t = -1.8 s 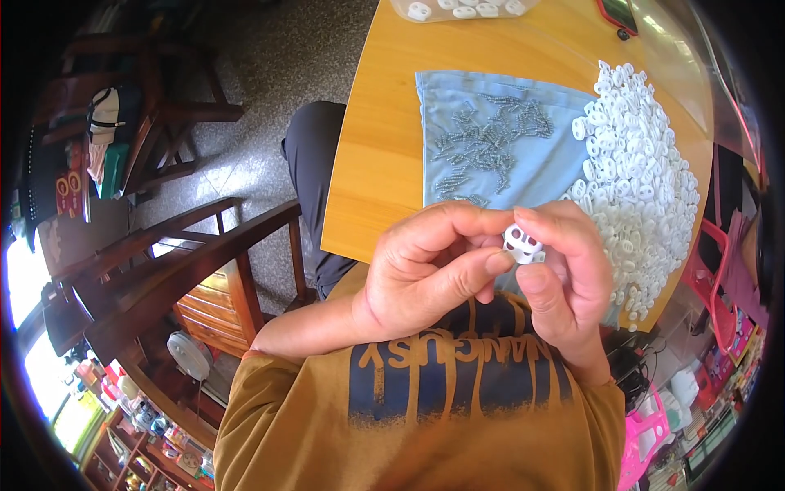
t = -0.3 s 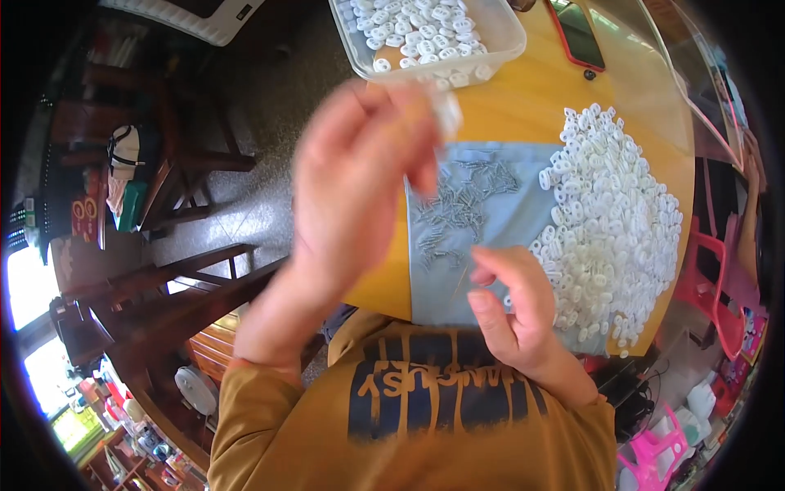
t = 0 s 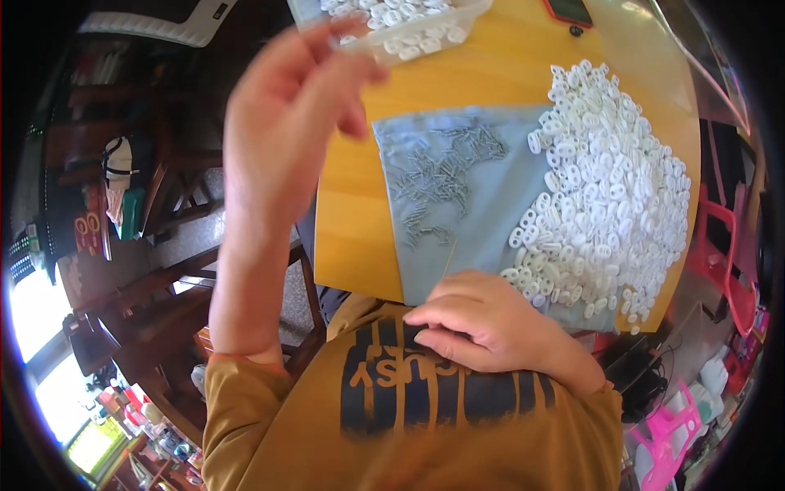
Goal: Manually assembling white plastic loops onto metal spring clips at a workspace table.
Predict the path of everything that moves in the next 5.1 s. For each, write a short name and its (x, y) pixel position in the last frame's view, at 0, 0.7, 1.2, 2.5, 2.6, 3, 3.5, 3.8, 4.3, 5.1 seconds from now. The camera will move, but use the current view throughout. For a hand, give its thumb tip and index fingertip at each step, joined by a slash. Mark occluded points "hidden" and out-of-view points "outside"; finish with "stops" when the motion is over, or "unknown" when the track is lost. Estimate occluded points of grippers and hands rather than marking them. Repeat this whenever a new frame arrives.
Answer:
right hand: (426, 331)/(418, 313) (417, 371)/(418, 356) (417, 399)/(417, 385) (429, 394)/(434, 386) (428, 392)/(434, 386) (435, 391)/(429, 390) (427, 398)/(406, 382) (433, 394)/(414, 378) (470, 269)/(469, 265) (464, 242)/(461, 241)

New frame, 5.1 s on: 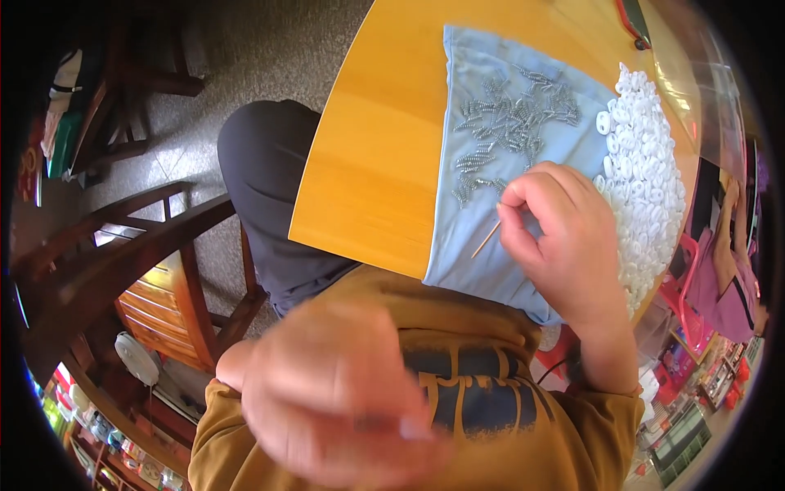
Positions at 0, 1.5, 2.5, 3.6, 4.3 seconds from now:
small white plastic loop insert: hidden (516, 265) (522, 272) (500, 262) (499, 232)
small metal spring: hidden (537, 269) hidden (514, 267) (515, 234)
left hand: (403, 426)/(413, 438) (497, 281)/(519, 240) (496, 270)/(522, 252) (483, 275)/(503, 248) (486, 245)/(496, 218)
right hand: (516, 207)/(525, 204) (539, 279)/(559, 270) (531, 283)/(548, 281) (518, 273)/(535, 268) (657, 451)/(678, 467)

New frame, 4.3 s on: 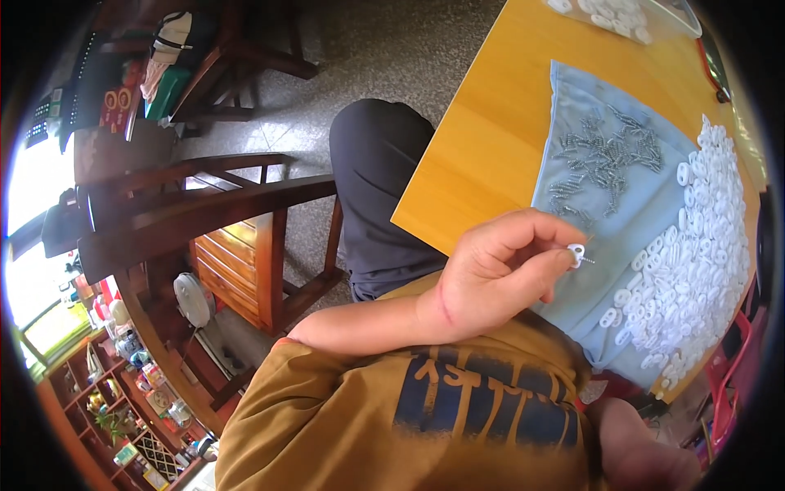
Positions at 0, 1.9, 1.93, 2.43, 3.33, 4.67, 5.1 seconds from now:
small white plastic loop insert: (575, 255) (564, 252) (564, 252) (606, 301) (595, 253) (597, 278) (600, 291)
small metal spring: (589, 260) (577, 259) (578, 259) (618, 314) (610, 261) hidden hidden
white oval two-hole plastic shell: hidden hidden hidden (629, 328) (597, 285) (617, 282) (618, 283)
left hand: (562, 265)/(575, 242) (552, 258)/(565, 235) (552, 258)/(565, 235) (588, 296)/(608, 277) (580, 260)/(595, 226) (582, 280)/(594, 259) (585, 304)/(614, 252)

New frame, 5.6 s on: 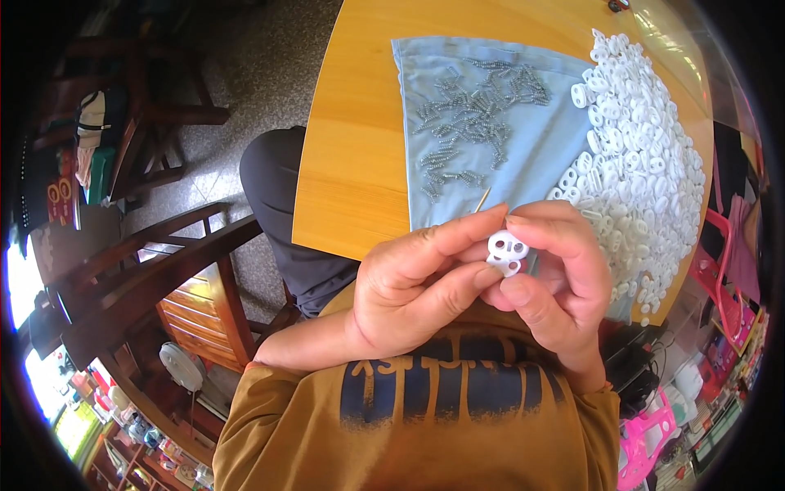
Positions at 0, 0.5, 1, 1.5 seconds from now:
small white plastic loop insert: (503, 264) (497, 253) (487, 240) (495, 251)
white oval two-hole plastic shell: (508, 245) (503, 239) (499, 227) (501, 237)
left hand: (481, 277)/(494, 203) (485, 266)/(494, 212) (476, 255)/(483, 198) (472, 267)/(480, 203)
right hand: (507, 274)/(513, 225) (520, 248)/(518, 226) (513, 243)/(514, 219) (495, 263)/(513, 222)

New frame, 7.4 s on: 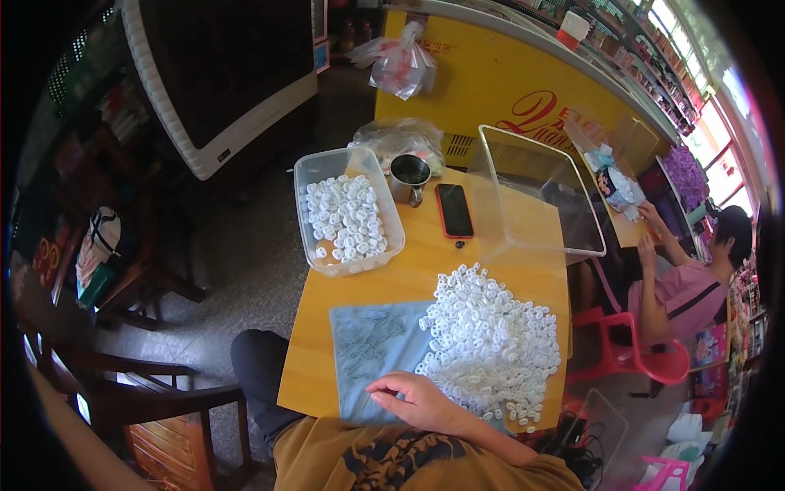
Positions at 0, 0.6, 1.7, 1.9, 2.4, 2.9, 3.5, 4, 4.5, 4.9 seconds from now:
right hand: (377, 398)/(371, 391) (373, 396)/(368, 389) (374, 415)/(368, 408) (373, 424)/(368, 416) (378, 426)/(371, 416) (370, 415)/(363, 407) (359, 429)/(355, 419) (345, 441)/(342, 430) (407, 437)/(402, 430) (462, 422)/(461, 414)

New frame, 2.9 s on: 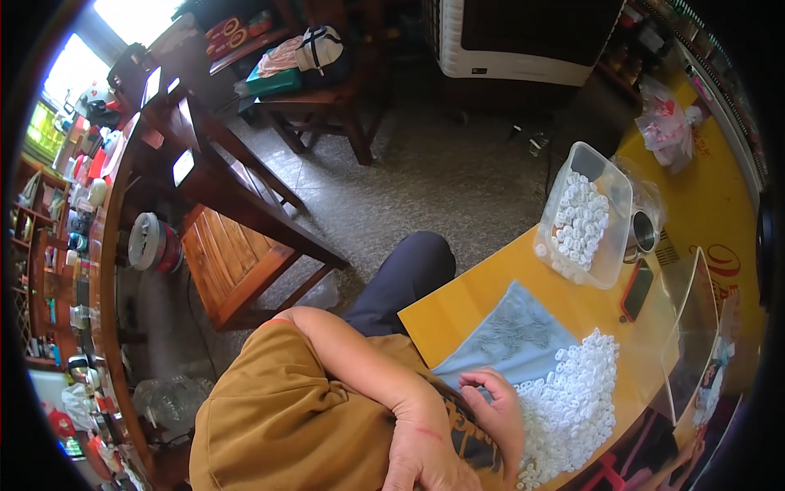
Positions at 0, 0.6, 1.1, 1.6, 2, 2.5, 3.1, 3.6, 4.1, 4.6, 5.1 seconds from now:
left hand: outside (393, 472)/(451, 487) (379, 453)/(432, 478) (453, 443)/(477, 438) (488, 413)/(502, 412) (508, 405)/(520, 405) (512, 401)/(529, 400) (513, 399)/(530, 395) (515, 402)/(524, 402) (530, 424)/(538, 421) (517, 418)/(527, 417)
right hand: (467, 390)/(466, 379) (446, 394)/(449, 381) (426, 394)/(431, 383) (468, 429)/(470, 420) (508, 451)/(515, 445) (523, 453)/(531, 447) (532, 444)/(540, 438) (531, 442)/(541, 436) (531, 438)/(540, 433) (532, 434)/(545, 425) (523, 426)/(537, 415)

